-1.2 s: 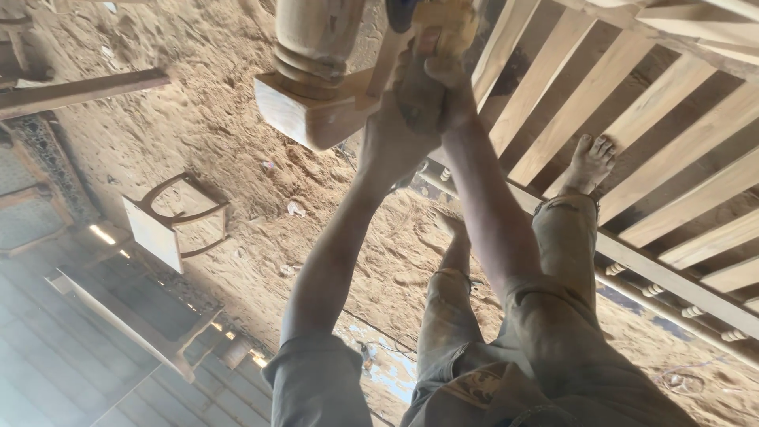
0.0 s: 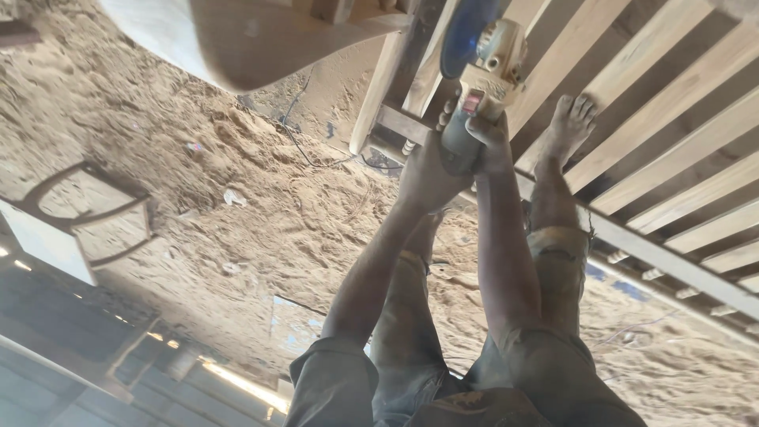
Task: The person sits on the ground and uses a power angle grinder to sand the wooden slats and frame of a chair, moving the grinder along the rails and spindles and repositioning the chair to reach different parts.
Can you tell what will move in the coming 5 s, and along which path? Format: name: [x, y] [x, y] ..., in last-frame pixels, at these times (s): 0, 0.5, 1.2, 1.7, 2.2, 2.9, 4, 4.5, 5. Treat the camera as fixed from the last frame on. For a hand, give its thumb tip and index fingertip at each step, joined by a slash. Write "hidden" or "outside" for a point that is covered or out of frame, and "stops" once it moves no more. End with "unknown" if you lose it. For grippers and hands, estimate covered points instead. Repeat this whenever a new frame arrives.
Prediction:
angle grinder with blue disc: [480, 85] [457, 69] [470, 74] outside outside outside outside outside outside
left hand: [474, 170]/[445, 137] [439, 154]/[416, 118] [444, 147]/[423, 109] [445, 21]/outside [439, 23]/[399, 3] [435, 53]/[383, 12] [429, 42]/[386, 4] [430, 36]/outside outside
right hand: [464, 116]/[456, 80] [444, 104]/[436, 70] [447, 111]/[451, 71] outside outside [402, 45]/outside [396, 24]/outside [403, 27]/outside outside

